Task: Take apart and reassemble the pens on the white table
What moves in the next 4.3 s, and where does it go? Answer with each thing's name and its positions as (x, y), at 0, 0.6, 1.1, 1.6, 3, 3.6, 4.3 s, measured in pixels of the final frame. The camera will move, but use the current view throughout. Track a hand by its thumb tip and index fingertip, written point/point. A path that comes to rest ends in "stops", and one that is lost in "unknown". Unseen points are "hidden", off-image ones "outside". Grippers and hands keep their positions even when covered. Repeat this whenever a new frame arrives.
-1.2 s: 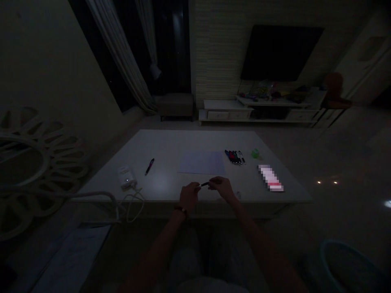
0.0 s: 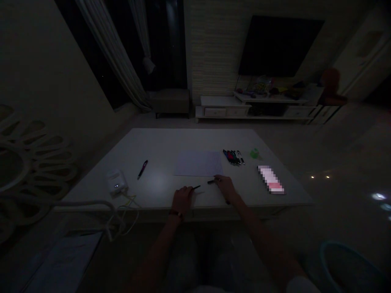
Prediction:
pen with clear barrel and black clip: (192, 189) (192, 189) (195, 189) (200, 192) (199, 185) stops
black pen grip sleeve: (197, 187) (197, 187) (200, 187) (205, 191) (203, 182) (213, 178) (213, 179)
left hand: (192, 192)/(193, 190) (192, 192)/(193, 190) (195, 192)/(195, 189) (202, 195)/(203, 192) (199, 187)/(200, 186) stops
right hand: (215, 181)/(212, 178) (219, 185)/(217, 177) (216, 185)/(214, 191) (207, 185)/(207, 198) (206, 181)/(207, 181) (217, 177)/(216, 176) (208, 185)/(208, 185)

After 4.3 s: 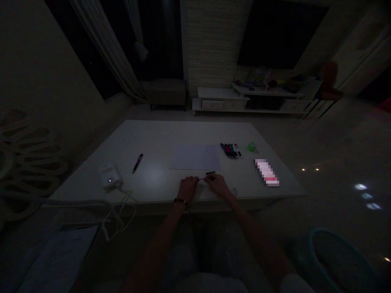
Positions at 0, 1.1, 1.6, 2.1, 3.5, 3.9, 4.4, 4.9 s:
pen with clear barrel and black clip: (194, 179) (190, 179) (190, 179) (188, 179) (195, 177) (197, 181) (192, 180) (185, 176)
thin pen ink refill: (202, 178) (204, 180) (204, 180) (202, 180) (203, 177) (204, 182) (195, 175) (187, 171)
left hand: (198, 182)/(199, 182) (179, 218)/(180, 209) (188, 240)/(193, 231) (193, 178)/(190, 172) (197, 183)/(201, 179) (201, 185)/(203, 182) (193, 181)/(196, 181) (187, 176)/(189, 176)
right hand: (205, 179)/(205, 178) (246, 223)/(248, 212) (218, 244)/(214, 236) (209, 183)/(209, 181) (208, 179)/(203, 178) (208, 181)/(206, 177) (209, 178)/(208, 174) (207, 175)/(208, 175)

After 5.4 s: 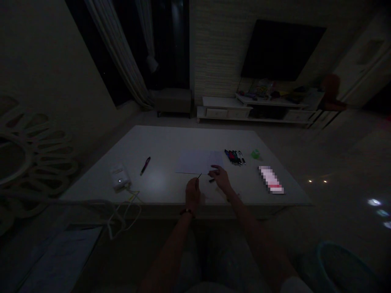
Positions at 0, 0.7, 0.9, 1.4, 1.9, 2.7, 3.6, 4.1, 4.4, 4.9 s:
black pen grip sleeve: (213, 177) (213, 177) (213, 177) (213, 177) (213, 177) (209, 172) (209, 171) (204, 178) (203, 180) (205, 181)
right hand: (211, 171)/(209, 169) (205, 171)/(205, 171) (204, 172)/(203, 172) (209, 178)/(209, 177) (215, 175)/(215, 172) (212, 172)/(211, 171) (211, 170)/(210, 170) (205, 178)/(203, 176) (205, 179)/(204, 179) (207, 179)/(206, 181)

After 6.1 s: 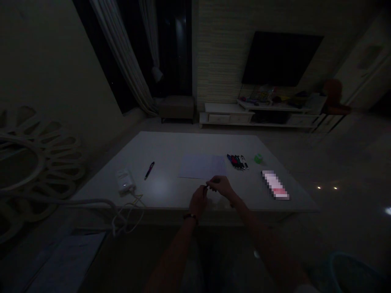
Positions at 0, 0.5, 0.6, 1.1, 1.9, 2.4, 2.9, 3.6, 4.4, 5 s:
right hand: (207, 182)/(209, 185) (205, 183)/(203, 186) (204, 183)/(204, 186) (205, 184)/(203, 183) (203, 185)/(204, 184) (201, 184)/(201, 183) (202, 186)/(201, 183) (218, 183)/(217, 182) stops

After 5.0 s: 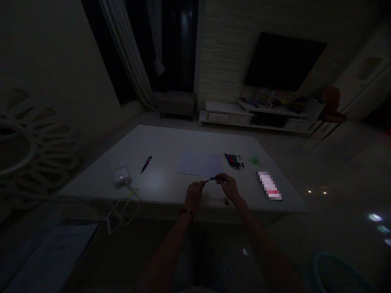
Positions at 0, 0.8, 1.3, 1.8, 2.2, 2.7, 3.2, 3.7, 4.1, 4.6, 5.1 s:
pen with clear barrel and black clip: (202, 184) (203, 185) (203, 184) (203, 185) (203, 184) (202, 184) (203, 185) (204, 184) (205, 185) (209, 186) (212, 184)
black pen grip sleeve: (206, 181) (206, 183) (207, 182) (206, 183) (206, 182) (206, 182) (205, 184) (206, 183) (207, 185) (213, 186) hidden
left hand: (203, 186)/(204, 184) (203, 187)/(205, 185) (203, 187)/(204, 185) (203, 187)/(204, 186) (203, 187)/(204, 186) (202, 187)/(203, 187) (203, 188)/(204, 187) (203, 188)/(204, 187) (203, 189)/(205, 187) (204, 188)/(205, 183) (203, 187)/(202, 175)
right hand: (217, 180)/(216, 179) (220, 177)/(222, 182) (216, 183)/(218, 185) (214, 177)/(213, 180) (215, 177)/(214, 180) (209, 180)/(209, 181) (208, 182)/(208, 182) (210, 181)/(210, 182) (211, 181)/(210, 185) (221, 185)/(218, 189) (212, 189)/(212, 188)

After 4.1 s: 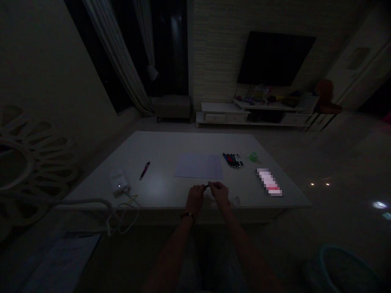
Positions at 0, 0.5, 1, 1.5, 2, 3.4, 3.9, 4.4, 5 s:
pen with clear barrel and black clip: (205, 187) (209, 188) (212, 186) (229, 167) (224, 156) (216, 156) (216, 157) (240, 156) hidden
left hand: (203, 191)/(205, 189) (204, 190)/(204, 185) (203, 189)/(201, 177) (194, 180)/(193, 173) (194, 180)/(194, 174) (194, 181)/(194, 174) (194, 181)/(194, 174) (194, 180)/(194, 173) (191, 179)/(190, 173)
right hand: (210, 182)/(210, 187) (220, 186)/(218, 189) (211, 190)/(212, 190) (238, 156)/(233, 165) (235, 147)/(227, 153) (210, 157)/(209, 160) (210, 157)/(209, 159) (235, 157)/(240, 151) (241, 175)/(241, 172)

